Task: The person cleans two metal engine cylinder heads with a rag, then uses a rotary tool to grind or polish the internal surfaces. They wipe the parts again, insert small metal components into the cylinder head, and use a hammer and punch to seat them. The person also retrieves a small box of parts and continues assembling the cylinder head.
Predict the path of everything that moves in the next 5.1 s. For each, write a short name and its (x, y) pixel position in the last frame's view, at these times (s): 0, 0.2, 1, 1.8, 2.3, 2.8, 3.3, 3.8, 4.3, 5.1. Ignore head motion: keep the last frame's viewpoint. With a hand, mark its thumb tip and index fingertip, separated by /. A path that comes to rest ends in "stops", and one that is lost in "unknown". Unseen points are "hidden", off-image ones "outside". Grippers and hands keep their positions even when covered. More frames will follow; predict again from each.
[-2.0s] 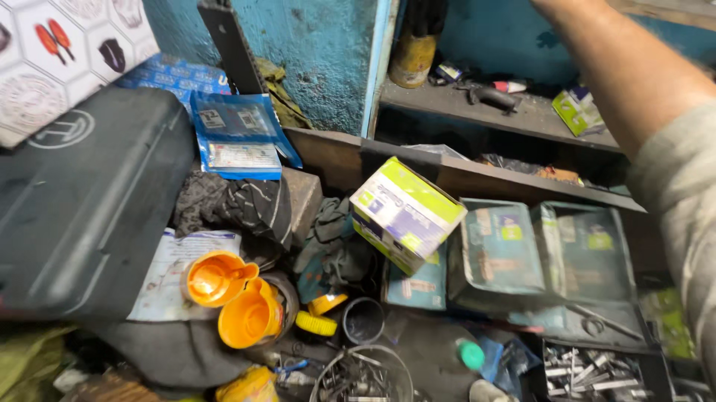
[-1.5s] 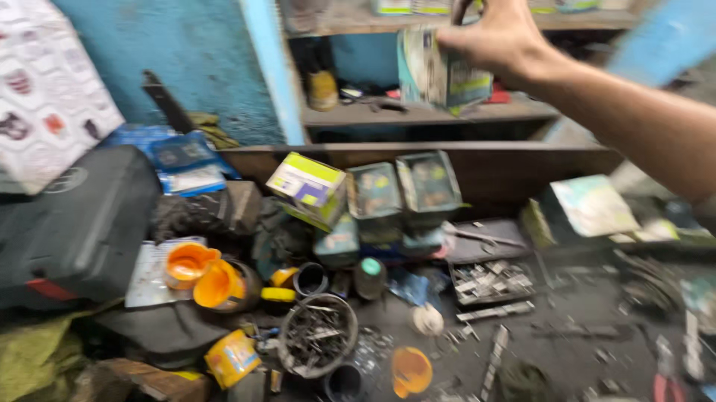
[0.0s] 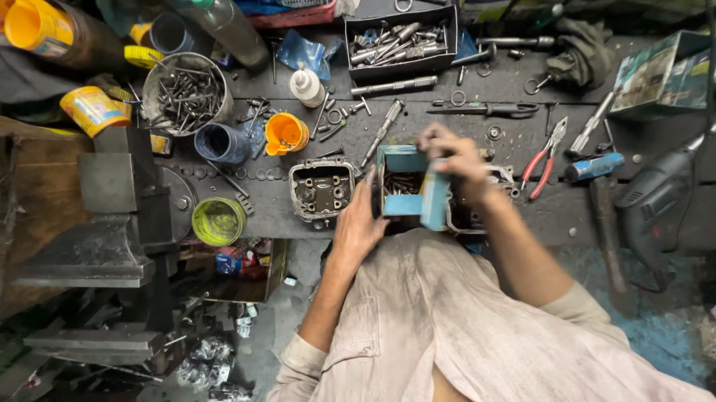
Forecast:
teal cardboard parts box: (409, 186) (425, 182) stops
small metal valve guide: hidden hidden hidden (422, 184) (414, 185) (386, 182) (374, 195) (355, 201) (339, 191) (346, 166)
thin steel rod tool: hidden hidden hidden hidden hidden hidden hidden hidden (437, 5) (369, 169)
left hand: (389, 218)/(370, 165) (401, 210)/(383, 171) (391, 223)/(391, 210) (412, 195)/(408, 175) (405, 191)/(401, 179) (384, 187)/(383, 177) (369, 207)/(369, 194) (355, 209)/(354, 196) (344, 199)/(340, 181) (352, 168)/(350, 154)
right hand: (442, 171)/(440, 165) (472, 172)/(461, 157) (401, 192)/(399, 183) (430, 184)/(410, 180) (420, 192)/(407, 177) (451, 141)/(439, 134) (403, 32)/(422, 24) (389, 42)/(370, 39) (446, 0)/(434, 6) (383, 178)/(379, 166)

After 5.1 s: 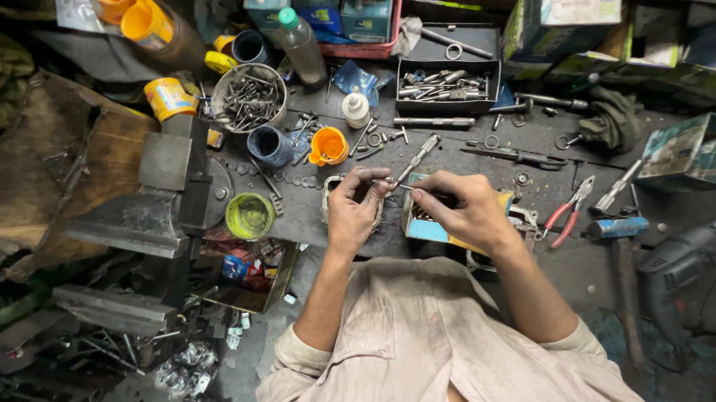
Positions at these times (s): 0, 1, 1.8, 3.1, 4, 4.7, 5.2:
small metal valve guide: (383, 182) (358, 224) hidden hidden hidden hidden hidden
thin steel rod tool: (405, 186) hidden (303, 260) (298, 217) (358, 216) (411, 198) (457, 181)
left hand: (388, 184)/(388, 172) (358, 230)/(355, 217) (276, 294)/(273, 287) (288, 260)/(279, 249) (347, 205)/(355, 211) (436, 229)/(440, 208) (403, 187)/(420, 173)
right hand: (417, 197)/(415, 186) (379, 227)/(379, 208) (332, 256)/(326, 259) (315, 224)/(309, 232) (388, 236)/(380, 240) (451, 172)/(465, 160) (485, 205)/(479, 218)

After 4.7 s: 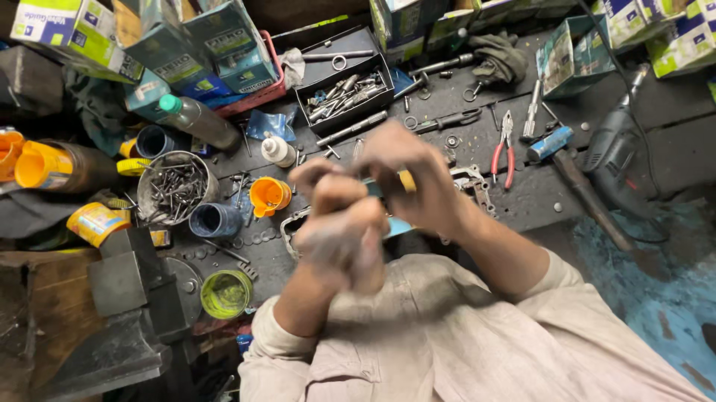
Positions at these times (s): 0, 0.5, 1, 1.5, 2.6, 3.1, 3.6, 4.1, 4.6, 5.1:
small metal valve guide: hidden hidden (348, 198) hidden (326, 189) (343, 194) (350, 193) (358, 200) (372, 213) hidden
thin steel rod tool: (354, 207) (385, 173) (375, 198) (392, 203) (355, 203) (364, 204) (365, 198) hidden hidden hidden
left hand: (372, 231)/(366, 209) (345, 200)/(353, 180) (352, 204)/(351, 192) (378, 213)/(375, 197) (352, 195)/(348, 193) (350, 195)/(349, 194) (346, 192)/(352, 185) (342, 194)/(338, 199) (375, 227)/(372, 183) (403, 230)/(392, 201)
right hand: (375, 167)/(378, 151) (419, 181)/(422, 195) (407, 196)/(421, 213) (415, 208)/(419, 214) (398, 228)/(379, 226) (400, 221)/(376, 220) (391, 214)/(374, 214) (398, 224)/(379, 226) (379, 188)/(408, 163) (461, 159)/(466, 132)

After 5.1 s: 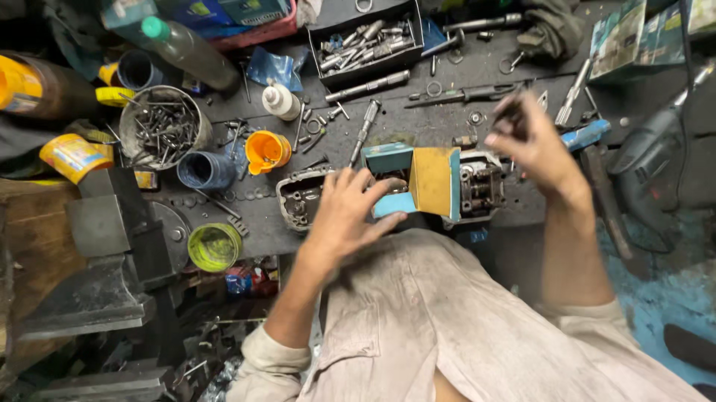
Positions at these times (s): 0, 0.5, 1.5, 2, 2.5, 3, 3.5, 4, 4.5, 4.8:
teal cardboard parts box: (412, 181) (388, 170) (390, 156) (385, 151) (377, 159) (342, 113) outside outside hidden hidden
small metal valve guide: hidden hidden (560, 133) (563, 133) (567, 134) (571, 134) (575, 134) (509, 155) (432, 179) (484, 161)
thin steel rod tool: hidden hidden hidden hidden (535, 62) (501, 50) stops
left hand: (407, 216)/(401, 183) (355, 196)/(348, 174) (377, 200)/(362, 120) (353, 189)/(370, 106) (403, 185)/(342, 182) (365, 141)/(302, 134) outside (340, 89)/(351, 87) (442, 185)/(445, 159) (458, 175)/(457, 154)
right hand: (484, 143)/(496, 114) (369, 185)/(378, 165) (549, 137)/(540, 129) (551, 143)/(557, 127) (510, 61)/(514, 53) (517, 50)/(535, 29) (559, 125)/(572, 116) (542, 151)/(556, 141) (454, 198)/(454, 180) (501, 169)/(499, 155)

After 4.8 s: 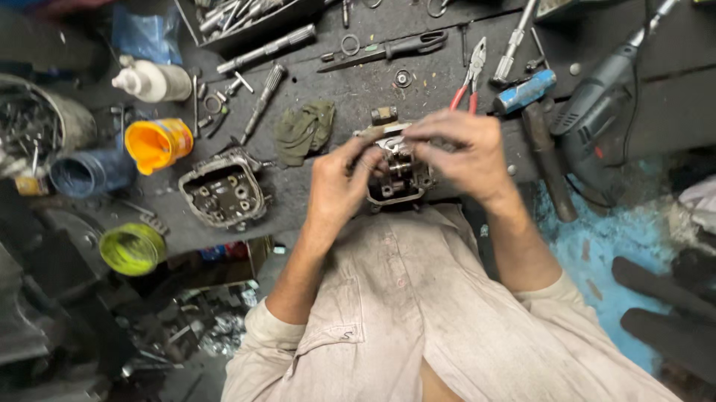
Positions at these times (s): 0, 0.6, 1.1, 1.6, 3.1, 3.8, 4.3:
knurled steel punch: (266, 50) (266, 50) (266, 50) (266, 50) (370, 86) (398, 88) (383, 89)
blue-headed hammer: (541, 140) (541, 140) (541, 140) (541, 140) (541, 140) (537, 121) (544, 154)
left hand: (373, 152)/(371, 127) (309, 179)/(296, 163) (335, 162)/(327, 145) (378, 128)/(371, 117) (357, 74)/(367, 61) (401, 91)/(406, 64) (396, 120)/(400, 110)
right hand: (414, 146)/(410, 130) (399, 145)/(389, 133) (400, 133)/(384, 118) (456, 135)/(449, 126) (522, 128)/(549, 106) (511, 133)/(542, 104) (519, 116)/(529, 108)

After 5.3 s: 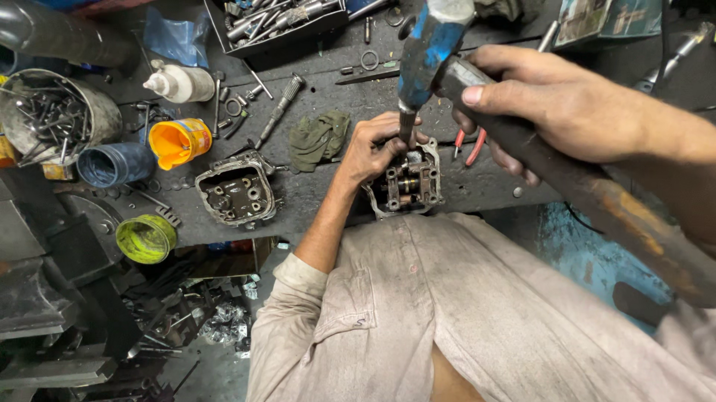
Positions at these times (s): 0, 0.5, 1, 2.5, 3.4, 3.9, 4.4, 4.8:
blue-headed hammer: (537, 151) (535, 164) (550, 173) (531, 156) (527, 132) (576, 176) (518, 185) (526, 150)
left hand: (412, 145)/(412, 140) (414, 145)/(414, 139) (443, 118)/(428, 135) (435, 127)/(412, 144) (432, 124)/(414, 140) (434, 132)/(413, 145) (433, 134)/(425, 137) (432, 137)/(414, 150)
right hand: (474, 93)/(464, 108) (450, 112)/(440, 102) (480, 107)/(454, 97) (495, 105)/(470, 88) (483, 113)/(475, 117) (530, 111)/(510, 90) (451, 130)/(437, 129) (483, 119)/(470, 107)

